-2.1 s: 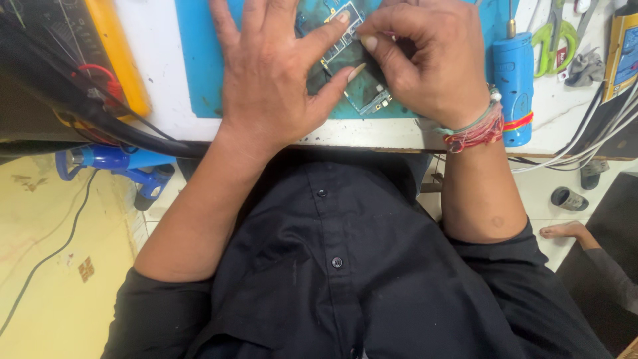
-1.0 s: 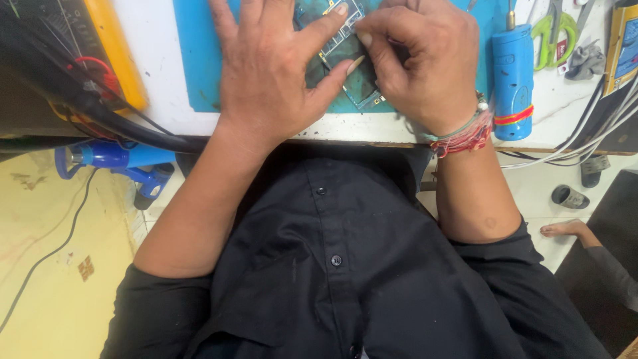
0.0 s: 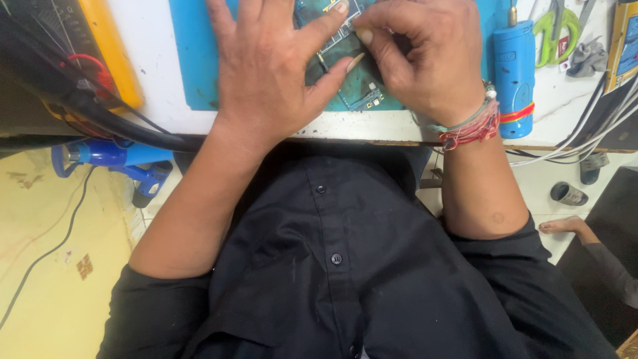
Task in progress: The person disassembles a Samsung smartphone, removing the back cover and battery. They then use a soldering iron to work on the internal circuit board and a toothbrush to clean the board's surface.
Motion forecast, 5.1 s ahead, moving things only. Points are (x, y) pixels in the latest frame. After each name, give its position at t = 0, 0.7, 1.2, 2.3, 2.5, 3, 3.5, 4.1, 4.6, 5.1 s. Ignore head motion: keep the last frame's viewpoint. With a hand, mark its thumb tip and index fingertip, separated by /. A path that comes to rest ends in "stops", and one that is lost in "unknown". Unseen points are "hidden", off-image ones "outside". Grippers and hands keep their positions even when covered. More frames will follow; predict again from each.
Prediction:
pink utility knife: hidden (402, 12) (403, 11) (405, 11) (406, 11) (406, 15) (388, 12) (355, 38) stops
left hand: (335, 67)/(334, 14) (341, 64)/(335, 20) (335, 68)/(334, 18) (334, 69)/(334, 20) (336, 69)/(335, 20) (333, 70)/(333, 20) (321, 68)/(329, 14) stops
right hand: (371, 27)/(366, 30) (366, 27)/(381, 25) (361, 33)/(375, 27) (357, 32)/(375, 22) (357, 32)/(376, 27) (360, 34)/(373, 28) (398, 19)/(389, 20) (364, 50)/(361, 34) stops

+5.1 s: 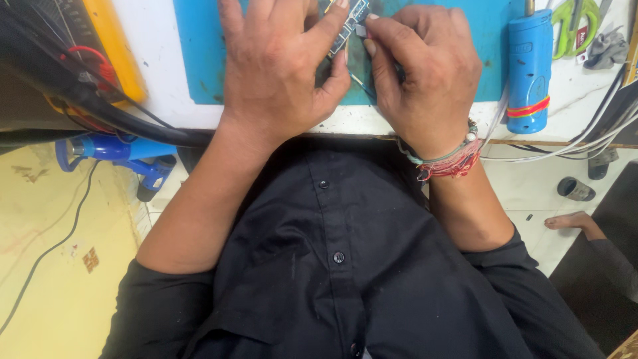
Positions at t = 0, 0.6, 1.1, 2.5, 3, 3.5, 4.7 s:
pink utility knife: (366, 33) (380, 22) (394, 11) (424, 19) stops
right hand: (375, 41)/(375, 27) (383, 30)/(386, 17) (394, 17)/(399, 3) unknown

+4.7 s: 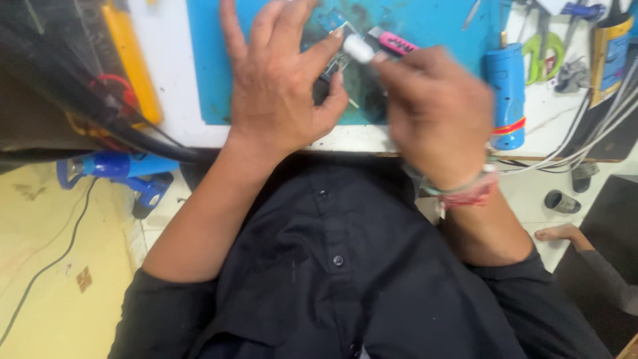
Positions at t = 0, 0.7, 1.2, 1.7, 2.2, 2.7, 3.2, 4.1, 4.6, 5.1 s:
white and red toothbrush: (373, 58) (379, 63) (376, 65) (375, 58) (385, 55) (379, 67) (374, 65) (385, 55) outside (456, 59)
right hand: (393, 89)/(378, 71) (391, 90)/(379, 69) (387, 75)/(381, 59) (389, 76)/(382, 62) (391, 70)/(386, 57) (394, 77)/(387, 61) (385, 79)/(379, 63) (386, 75)/(381, 59) (466, 36)/(460, 7) (402, 59)/(398, 52)

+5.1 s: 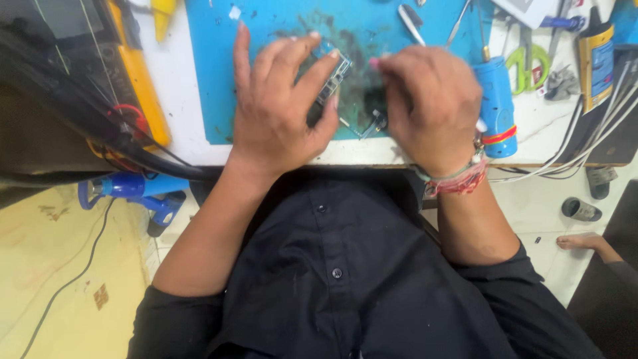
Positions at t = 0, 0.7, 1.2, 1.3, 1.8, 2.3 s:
pink utility knife: (379, 64) (465, 78) (402, 116) (403, 116) (393, 114) (392, 116)
left hand: (327, 101)/(331, 60) (322, 86)/(317, 83) (329, 107)/(328, 73) (331, 107)/(327, 77) stops
right hand: (389, 76)/(384, 71) (475, 71)/(493, 34) (369, 100)/(377, 83) (367, 97)/(373, 86) (362, 96)/(365, 86) (362, 99)/(366, 91)

